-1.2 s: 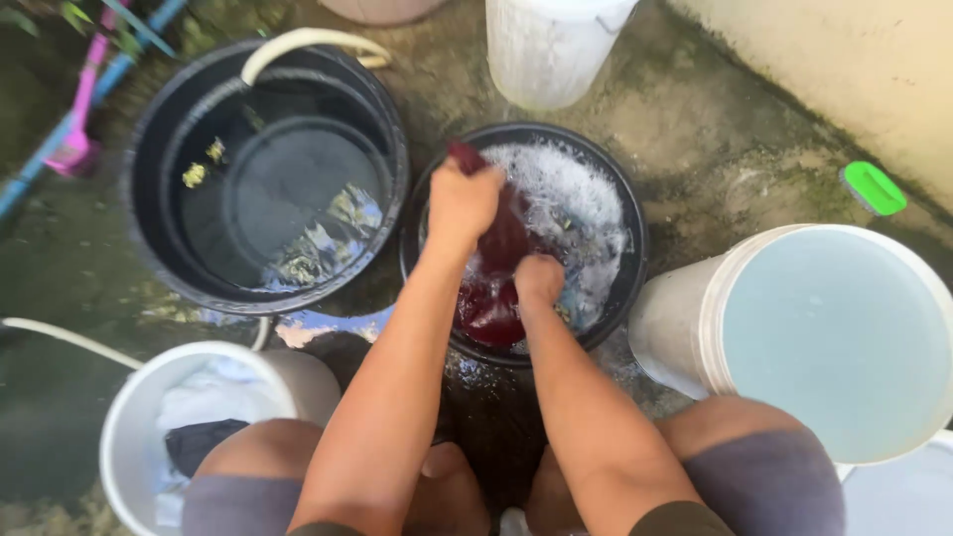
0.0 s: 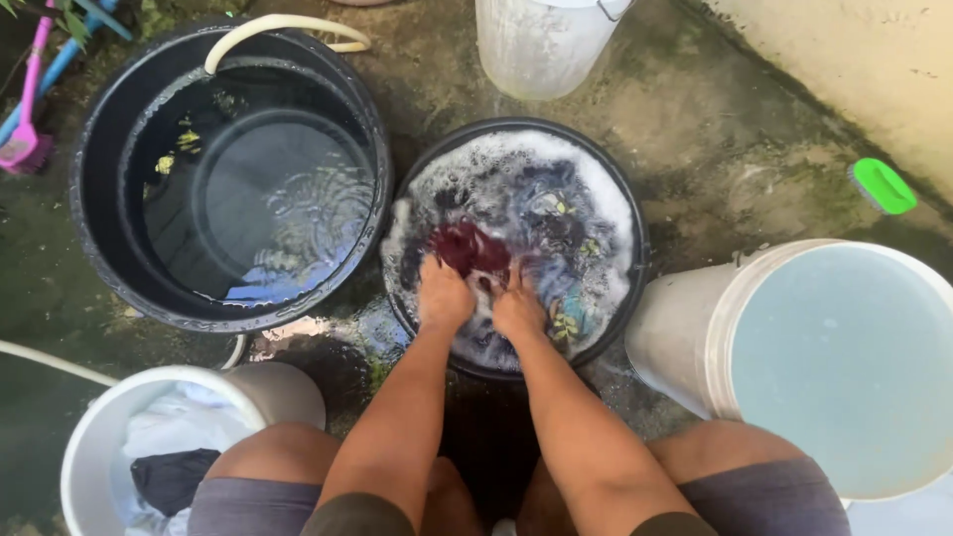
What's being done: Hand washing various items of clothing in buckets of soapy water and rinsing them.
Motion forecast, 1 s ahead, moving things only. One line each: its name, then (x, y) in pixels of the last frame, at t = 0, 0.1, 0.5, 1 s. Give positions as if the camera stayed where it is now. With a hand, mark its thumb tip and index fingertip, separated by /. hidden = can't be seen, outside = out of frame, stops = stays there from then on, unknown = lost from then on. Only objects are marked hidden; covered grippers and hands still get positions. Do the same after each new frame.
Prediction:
dark red garment: (469, 250) (469, 261) (497, 221) (445, 237)
left hand: (470, 276)/(446, 260) (465, 283)/(450, 273) (485, 194)/(488, 186) (442, 218)/(459, 216)
right hand: (494, 276)/(515, 255) (493, 285)/(507, 275) (531, 240)/(521, 246) (428, 243)/(442, 229)

